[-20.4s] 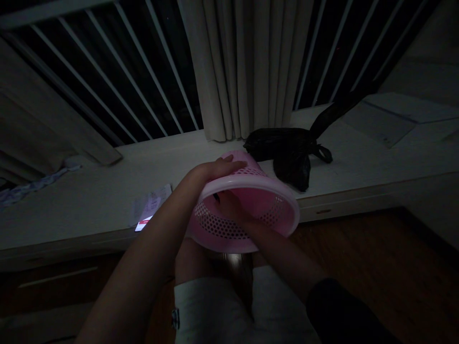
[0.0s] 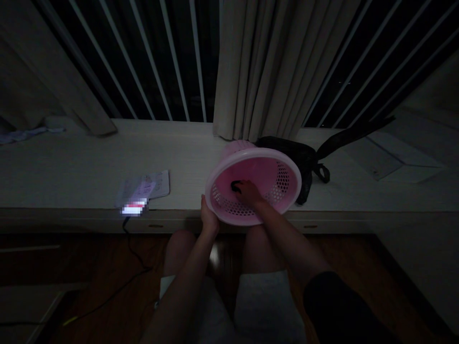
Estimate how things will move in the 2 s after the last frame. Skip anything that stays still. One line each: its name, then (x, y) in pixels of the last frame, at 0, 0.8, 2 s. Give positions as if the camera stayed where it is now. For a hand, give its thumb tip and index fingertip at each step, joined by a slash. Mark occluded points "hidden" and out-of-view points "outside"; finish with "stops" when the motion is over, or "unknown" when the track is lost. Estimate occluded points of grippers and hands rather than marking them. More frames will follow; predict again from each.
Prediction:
pink plastic wastebasket: (252, 183) (248, 188) (262, 195)
small dark cloth: (236, 186) (236, 188) (244, 191)
left hand: (204, 196)/(212, 191) (226, 174)/(219, 157) (246, 167)/(262, 165)
right hand: (236, 192)/(234, 185) (236, 194)/(234, 191) (243, 193)/(246, 190)

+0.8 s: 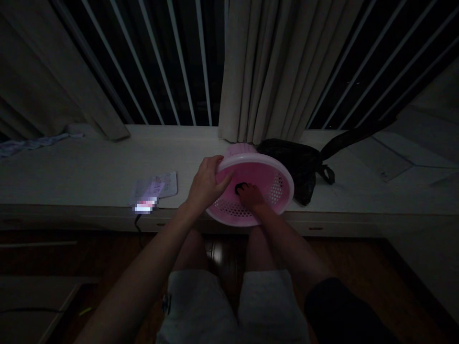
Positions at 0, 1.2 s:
pink plastic wastebasket: (251, 186) (264, 194)
left hand: (231, 174)/(224, 158) (250, 167)/(264, 165)
right hand: (240, 194)/(238, 191) (247, 193)/(250, 190)

